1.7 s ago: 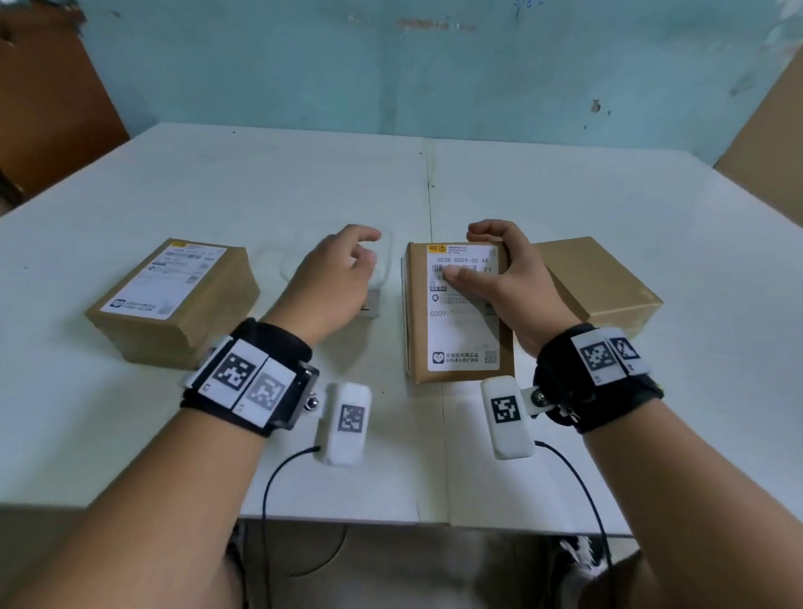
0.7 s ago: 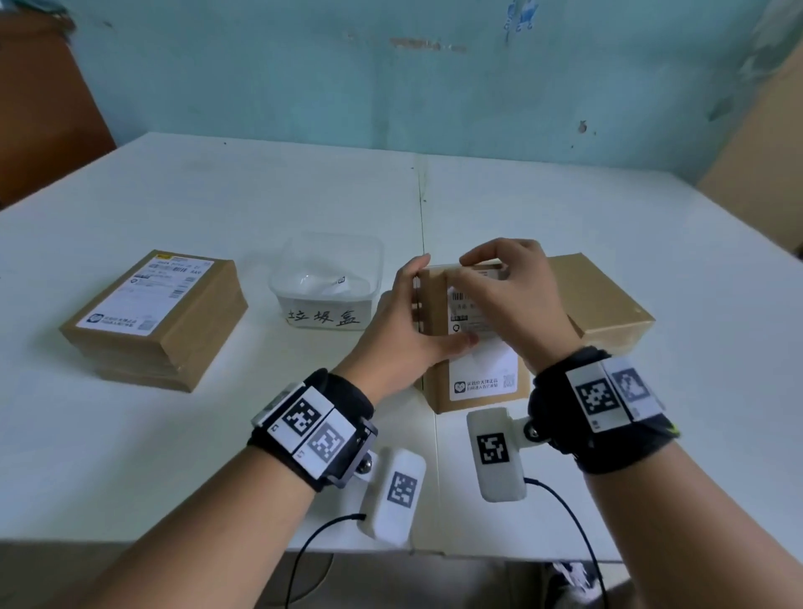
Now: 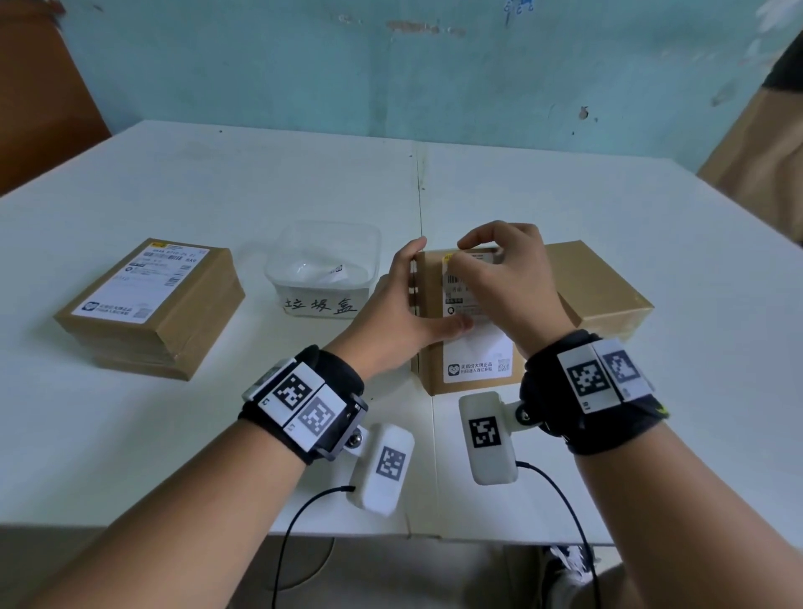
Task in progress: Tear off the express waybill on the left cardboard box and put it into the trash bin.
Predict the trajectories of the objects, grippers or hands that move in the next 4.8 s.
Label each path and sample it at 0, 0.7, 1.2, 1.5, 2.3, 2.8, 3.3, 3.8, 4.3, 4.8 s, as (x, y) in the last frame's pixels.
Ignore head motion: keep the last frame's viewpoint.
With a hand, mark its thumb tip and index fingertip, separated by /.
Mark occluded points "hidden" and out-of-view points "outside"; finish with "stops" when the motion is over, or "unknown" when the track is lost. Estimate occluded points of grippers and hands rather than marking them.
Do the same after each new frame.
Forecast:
left hand: (465, 321)/(421, 238) (477, 330)/(432, 238) (472, 330)/(430, 239) (475, 330)/(431, 238) (477, 336)/(433, 241) stops
right hand: (457, 255)/(457, 244) (459, 267)/(466, 251) (460, 264)/(468, 253) (468, 267)/(470, 254) (470, 268)/(472, 255) (476, 267)/(473, 254) (472, 267)/(473, 253) (467, 266)/(472, 249) (465, 266)/(472, 249) (474, 267)/(475, 255)

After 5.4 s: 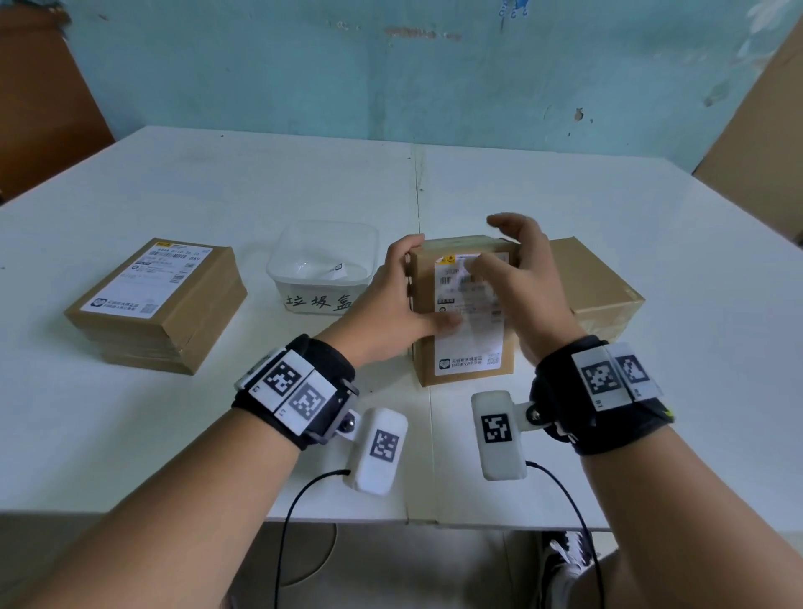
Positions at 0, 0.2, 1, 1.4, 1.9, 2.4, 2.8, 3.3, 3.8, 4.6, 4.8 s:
brown cardboard box: (463, 311) (456, 311) (441, 310) stops
white express waybill: (469, 313) (457, 311) (436, 308) stops
left hand: (458, 320)/(418, 237) (434, 288)/(409, 228) (398, 245)/(396, 250) (393, 242)/(386, 247) (386, 244)/(385, 250) (400, 253)/(392, 245) (397, 247)/(392, 250) (390, 246)/(387, 251) (393, 251)/(392, 256) (402, 252)/(397, 251) (393, 249)/(391, 252)
right hand: (473, 258)/(485, 220) (448, 273)/(476, 225) (431, 265)/(456, 232) (425, 268)/(454, 232) (424, 269)/(454, 232) (426, 268)/(456, 232) (425, 267)/(455, 231) (421, 269)/(452, 231) (422, 268)/(453, 233) (421, 267)/(454, 234) (426, 271)/(459, 231)

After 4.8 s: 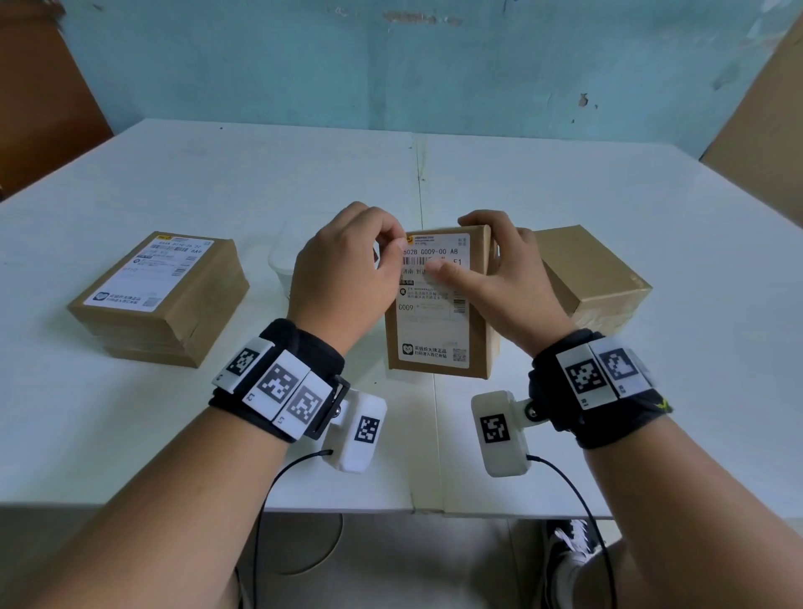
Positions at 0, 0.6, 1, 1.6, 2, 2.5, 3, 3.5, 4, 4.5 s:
brown cardboard box: (440, 301) (421, 301) (421, 301) (423, 300) (422, 300) (423, 300) (434, 296) (427, 302) stops
white express waybill: (434, 300) (416, 300) (416, 299) (418, 296) (417, 296) (417, 296) (428, 291) (418, 300) stops
left hand: (395, 238)/(393, 242) (385, 241)/(381, 244) (389, 240)/(386, 242) (392, 238)/(385, 237) (388, 244)/(384, 248) (391, 245)/(385, 253) (391, 214)/(375, 189) (400, 242)/(390, 241) (392, 239)/(390, 242) (398, 242)/(390, 245)

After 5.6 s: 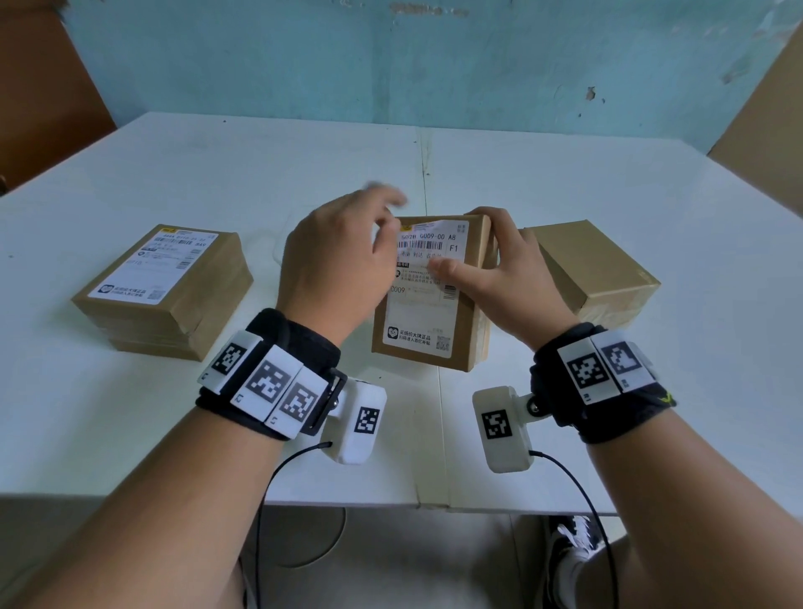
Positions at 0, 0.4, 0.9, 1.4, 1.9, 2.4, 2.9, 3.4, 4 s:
left hand: (390, 215)/(396, 200) (426, 255)/(405, 227) (407, 233)/(401, 239) (417, 244)/(411, 253) (423, 256)/(416, 263) (427, 259)/(420, 268) (416, 242)/(400, 226) (420, 249)/(411, 258) (423, 252)/(407, 261)

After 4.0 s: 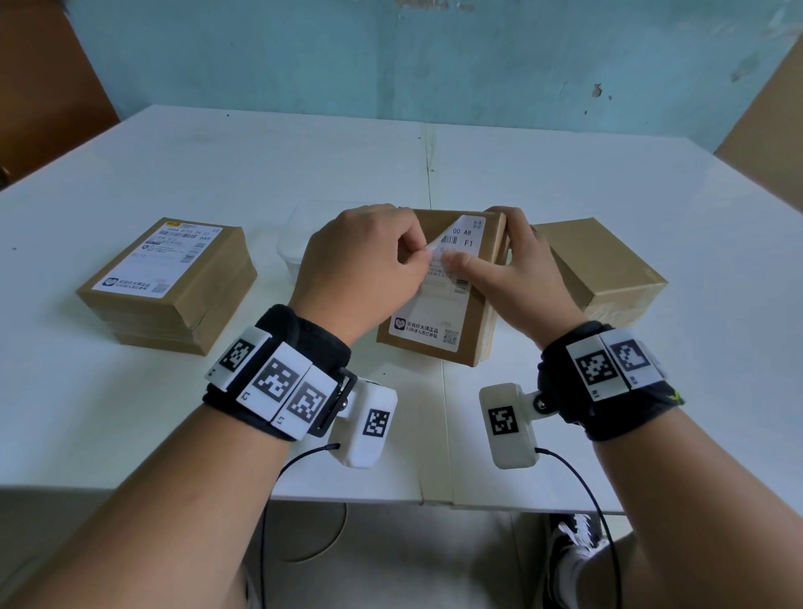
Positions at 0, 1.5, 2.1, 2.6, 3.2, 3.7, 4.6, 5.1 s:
white express waybill: (437, 284) (427, 288) (424, 291) stops
left hand: (430, 248)/(414, 256) (429, 234)/(427, 234) (432, 234)/(425, 238) (430, 241)/(429, 243) (431, 233)/(425, 184) (439, 236)/(437, 240) (433, 238)/(437, 232) (426, 232)/(416, 231)
right hand: (447, 249)/(473, 222) (438, 251)/(468, 218) (433, 254)/(465, 217) (436, 255)/(465, 217) (435, 252)/(469, 213) (432, 258)/(463, 213) (437, 258)/(473, 210) (425, 266)/(509, 192)

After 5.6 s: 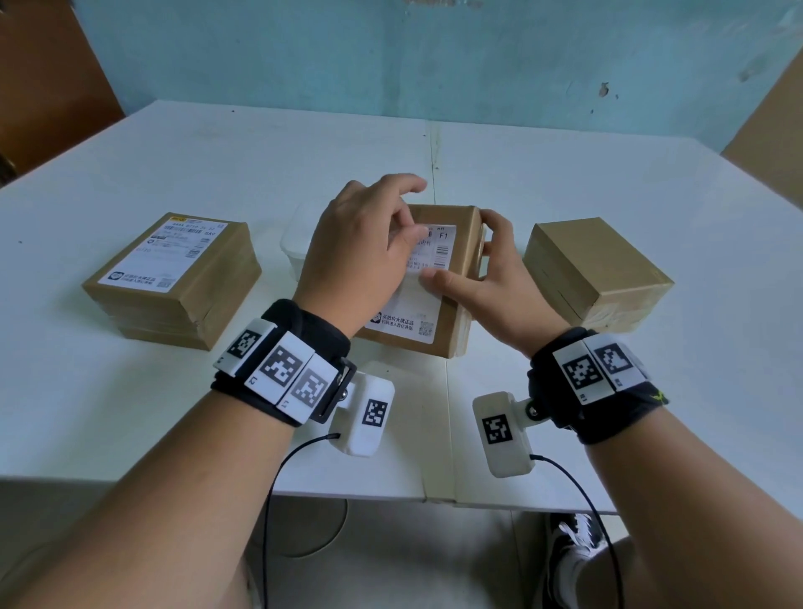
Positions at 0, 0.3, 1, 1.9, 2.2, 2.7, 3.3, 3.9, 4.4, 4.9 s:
brown cardboard box: (420, 280) (427, 276) (433, 272) (429, 271) (431, 268) (433, 268) (435, 266) stops
white express waybill: (412, 283) (418, 283) (421, 273) (419, 280) (425, 278) (429, 280) (424, 269) (422, 273) (427, 268) (428, 267)
left hand: (417, 224)/(417, 196) (421, 230)/(419, 237) (409, 225)/(416, 184) (416, 231)/(426, 220) (425, 242)/(435, 224) (423, 257)/(433, 239) (415, 230)/(415, 167) (388, 237)/(398, 209) (407, 241)/(411, 207) (410, 243)/(414, 213)
right hand: (422, 271)/(470, 211) (432, 261)/(470, 202) (435, 258)/(474, 195) (417, 279)/(481, 194) (430, 266)/(489, 198) (429, 263)/(489, 196) (435, 269)/(488, 202) (432, 266)/(489, 200) (440, 260)/(501, 203) (438, 260)/(500, 202)

